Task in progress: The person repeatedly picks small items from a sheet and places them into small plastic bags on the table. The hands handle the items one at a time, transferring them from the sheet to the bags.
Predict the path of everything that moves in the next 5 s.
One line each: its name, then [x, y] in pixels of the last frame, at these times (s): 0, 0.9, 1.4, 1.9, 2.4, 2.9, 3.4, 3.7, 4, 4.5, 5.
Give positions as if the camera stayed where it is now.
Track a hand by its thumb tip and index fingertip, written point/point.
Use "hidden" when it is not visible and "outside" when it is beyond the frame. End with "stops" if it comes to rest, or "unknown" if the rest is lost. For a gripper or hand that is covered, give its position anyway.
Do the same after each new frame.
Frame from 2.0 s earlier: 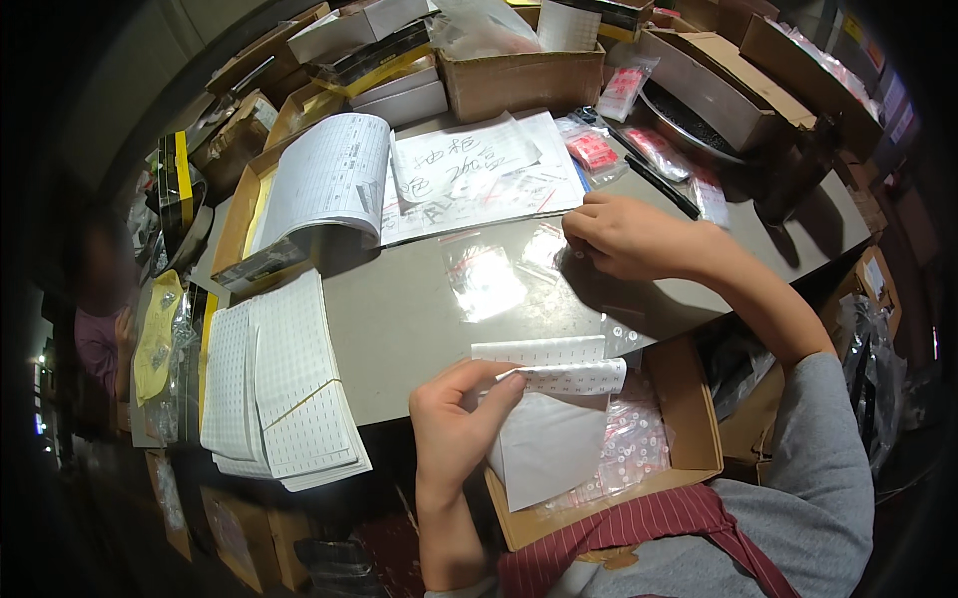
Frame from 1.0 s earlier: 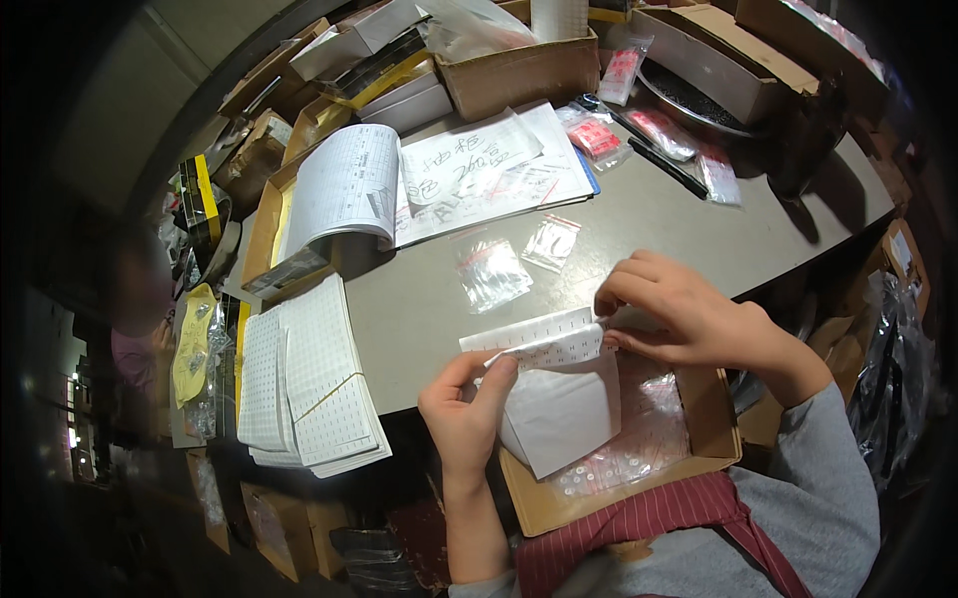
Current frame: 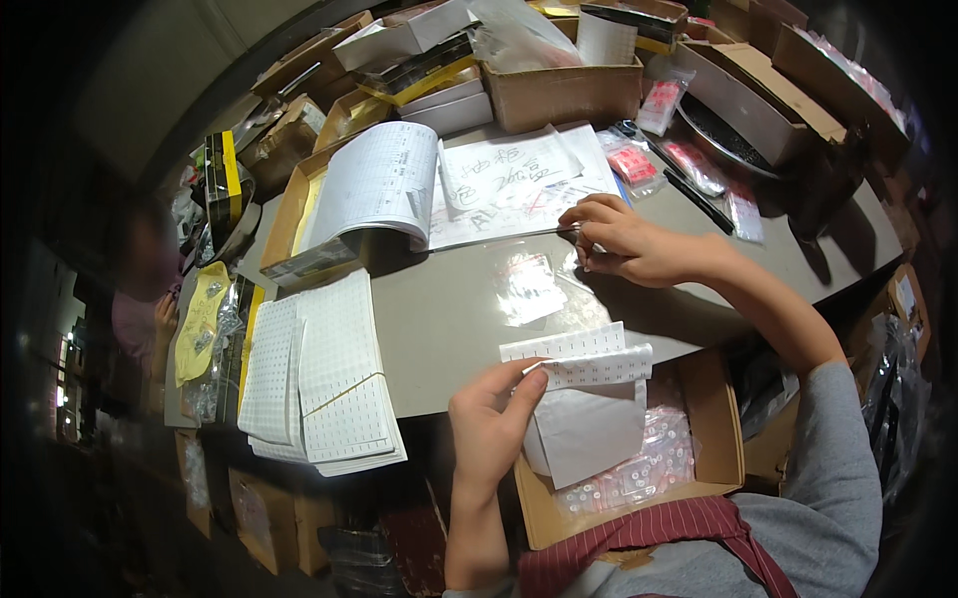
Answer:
white sticker sheets: [584, 398] [577, 412] [579, 412] [574, 412] [586, 402] [587, 399] [586, 405] [587, 409] [583, 406] [585, 410] [610, 435]
small clear zip bag: [579, 269] [614, 280] [614, 280] [614, 280] [619, 288] hidden hidden hidden [661, 273] stops
small clear zip bag: hidden hidden hidden hidden [575, 284] [593, 270] [613, 268] [627, 267] [638, 267] stops
small clear zip bag: hidden hidden hidden hidden hidden [561, 285] [545, 287] [594, 273] [607, 276] stops
left hand: [540, 374]/[539, 360] [535, 370]/[537, 373] [546, 378]/[539, 378] [545, 384]/[543, 375] [545, 385]/[541, 377] [546, 383]/[542, 373] [548, 385]/[544, 378] [548, 389]/[545, 382] [539, 386]/[539, 379] [540, 394]/[546, 380] [558, 406]/[565, 394]
right hand: [593, 263]/[590, 254] [608, 364]/[575, 342] [588, 365]/[566, 342] [598, 396]/[586, 384] [614, 297]/[608, 283] [607, 273]/[615, 253] [554, 282]/[548, 271] [605, 268]/[617, 243] [620, 355]/[610, 330] [622, 379]/[602, 332] [648, 381]/[636, 364]

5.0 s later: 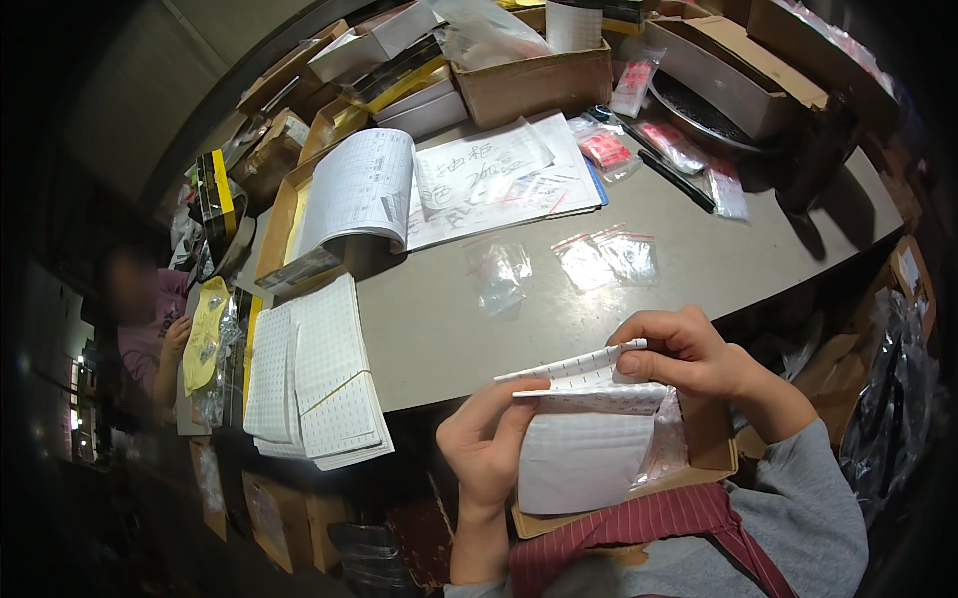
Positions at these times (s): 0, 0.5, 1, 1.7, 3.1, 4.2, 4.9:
white sticker sheets: [584, 423] [589, 405] [585, 406] [553, 399] [553, 404] [553, 406] [542, 404]
small clear zip bag: [582, 262] [582, 262] [582, 262] [582, 262] [593, 278] hidden hidden
left hand: [530, 396]/[537, 383] [546, 393]/[552, 378] [544, 382]/[551, 370] [496, 373]/[500, 359] [499, 377]/[504, 363] [502, 381]/[501, 379] [495, 374]/[496, 382]
right hand: [621, 367]/[609, 350] [634, 357]/[620, 331] [635, 370]/[628, 358] [659, 262]/[672, 242] [612, 257]/[605, 215] [604, 376]/[564, 340] [577, 371]/[559, 337]

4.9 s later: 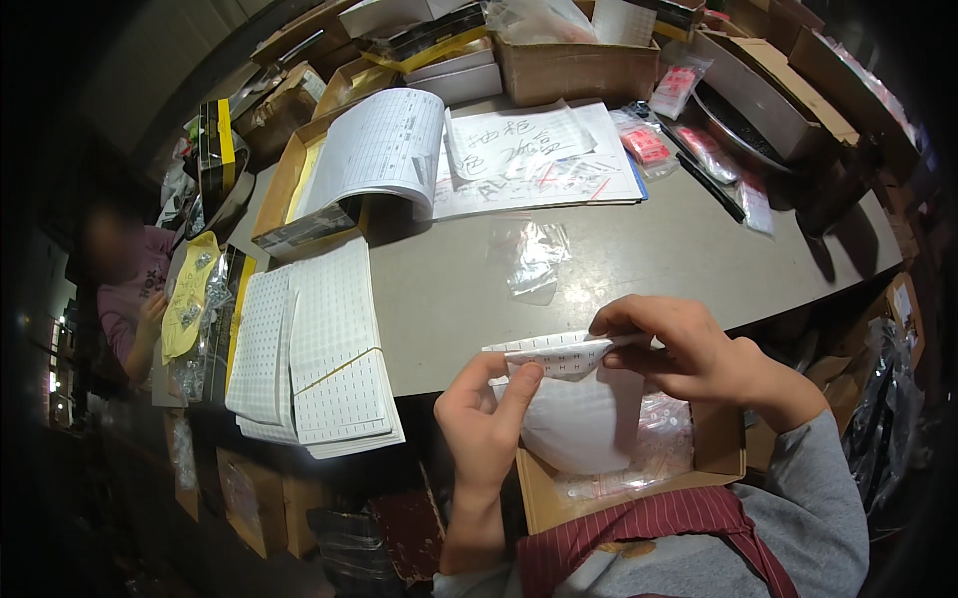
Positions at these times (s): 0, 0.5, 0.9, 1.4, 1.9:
white sticker sheets: [578, 398] [589, 417] [605, 417] [590, 421] [588, 400]
left hand: [531, 362]/[528, 371] [538, 367]/[540, 369] [574, 368]/[562, 370] [547, 330]/[547, 344] [550, 324]/[550, 334]
right hand: [615, 365]/[601, 328] [622, 356]/[615, 352] [631, 369]/[603, 338] [609, 375]/[601, 358] [534, 278]/[531, 258]

